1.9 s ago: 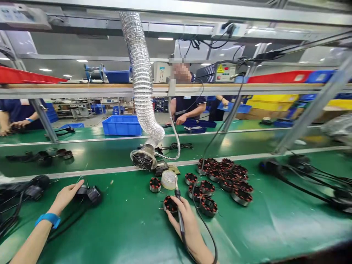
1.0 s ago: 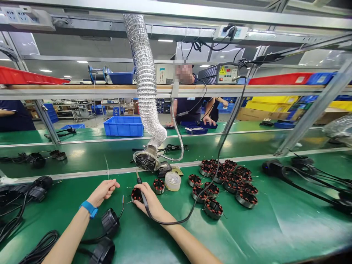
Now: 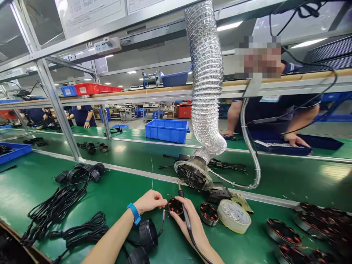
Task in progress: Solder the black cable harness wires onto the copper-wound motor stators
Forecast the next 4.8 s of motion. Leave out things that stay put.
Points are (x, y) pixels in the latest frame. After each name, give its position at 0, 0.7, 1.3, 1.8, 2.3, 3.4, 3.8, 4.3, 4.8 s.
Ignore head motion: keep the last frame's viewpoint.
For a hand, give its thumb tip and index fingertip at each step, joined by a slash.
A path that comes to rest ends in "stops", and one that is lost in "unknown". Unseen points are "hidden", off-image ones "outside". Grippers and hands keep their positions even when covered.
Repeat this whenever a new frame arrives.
soldering iron: (185, 213) (186, 213) (187, 213) (190, 215) (186, 206) (186, 209) (186, 208) (187, 210) (183, 214)
copper-wound motor stator: (175, 206) (175, 206) (176, 206) (179, 209) (174, 213) stops
black cable harness with round cap: (148, 234) (148, 234) (148, 234) (145, 222) (153, 221) (154, 220) (154, 219) (154, 222) (153, 232)
thin solder wire: (152, 178) (157, 181) (162, 177) (162, 180) (171, 183) (166, 178) (160, 176) (159, 177) (160, 183)
left hand: (169, 202)/(163, 206) (171, 205)/(165, 210) (171, 197)/(165, 208) (162, 199)/(161, 207) (166, 197)/(168, 207) (170, 200)/(168, 207) (170, 199)/(168, 202) (171, 201)/(169, 206) (170, 215)/(164, 216)
right hand: (174, 210)/(175, 198) (175, 212)/(176, 198) (175, 212)/(177, 198) (177, 213)/(179, 200) (174, 200)/(175, 190) (172, 201)/(176, 193) (172, 201)/(177, 193) (173, 202)/(176, 195) (171, 205)/(171, 196)

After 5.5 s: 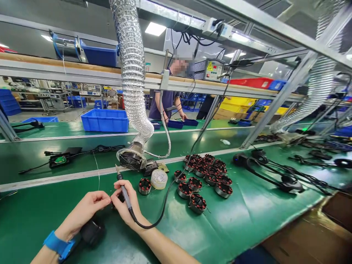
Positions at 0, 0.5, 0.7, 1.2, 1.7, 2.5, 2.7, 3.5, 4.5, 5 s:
soldering iron: (125, 195) (122, 198) (123, 196) (137, 187) (137, 187) (139, 183) (139, 184) (121, 191) stops
black cable harness with round cap: (93, 232) (94, 232) (94, 229) (92, 216) (93, 216) (93, 215) (93, 215) (94, 219) (90, 218) (90, 220)
thin solder wire: (99, 177) (94, 178) (100, 176) (95, 170) (95, 169) (96, 169) (96, 169) (98, 170) (93, 172) (99, 172)
left hand: (114, 197)/(108, 206) (115, 195)/(108, 203) (115, 194)/(109, 203) (109, 188)/(108, 193) (110, 189)/(108, 195) (111, 188)/(108, 195) (111, 188)/(108, 195) (112, 190)/(108, 198) (108, 191)/(100, 200) (110, 194)/(104, 202)
right hand: (115, 197)/(115, 186) (117, 199)/(111, 191) (117, 198)/(112, 189) (128, 179)/(122, 182) (130, 181)/(123, 188) (134, 176)/(127, 184) (134, 176)/(126, 184) (115, 191)/(110, 181) (113, 195)/(110, 185) (114, 195)/(111, 183)

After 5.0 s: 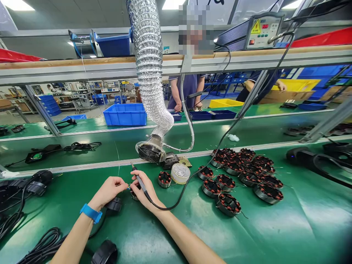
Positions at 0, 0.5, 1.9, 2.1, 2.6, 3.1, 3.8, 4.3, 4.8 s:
soldering iron: (141, 183) (154, 183) (156, 182) (156, 182) (153, 181) (142, 184) (138, 190) (135, 195) (142, 189)
thin solder wire: (119, 164) (116, 164) (115, 165) (115, 165) (115, 165) (115, 165) (114, 168) (119, 174) (116, 171)
right hand: (133, 185)/(130, 174) (144, 178)/(141, 182) (146, 177)/(142, 181) (147, 177)/(142, 181) (144, 176)/(140, 179) (136, 181)/(132, 173) (134, 188)/(127, 179) (130, 194)/(126, 183) (137, 191)/(133, 178)

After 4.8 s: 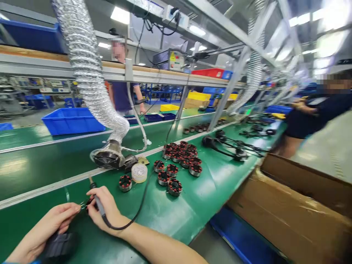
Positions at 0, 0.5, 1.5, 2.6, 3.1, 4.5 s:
soldering iron: (98, 203) (114, 195) (111, 198) (102, 201) stops
thin solder wire: (62, 193) (58, 190) (55, 190) (57, 189) (60, 189) (52, 193)
right hand: (93, 207)/(87, 194) (103, 193)/(98, 199) (101, 194)/(95, 203) (95, 197)/(92, 191) (88, 208)/(91, 189) (89, 214)/(90, 189)

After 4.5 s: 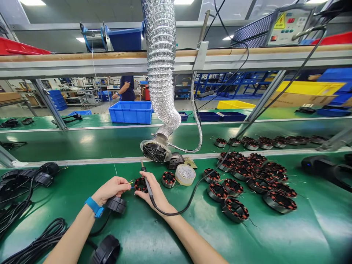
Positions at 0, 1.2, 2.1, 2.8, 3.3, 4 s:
soldering iron: (148, 185) (159, 191) (157, 189) (147, 186) stops
right hand: (136, 192)/(140, 173) (150, 183)/(143, 189) (149, 180)/(143, 181) (140, 191)/(138, 174) stops

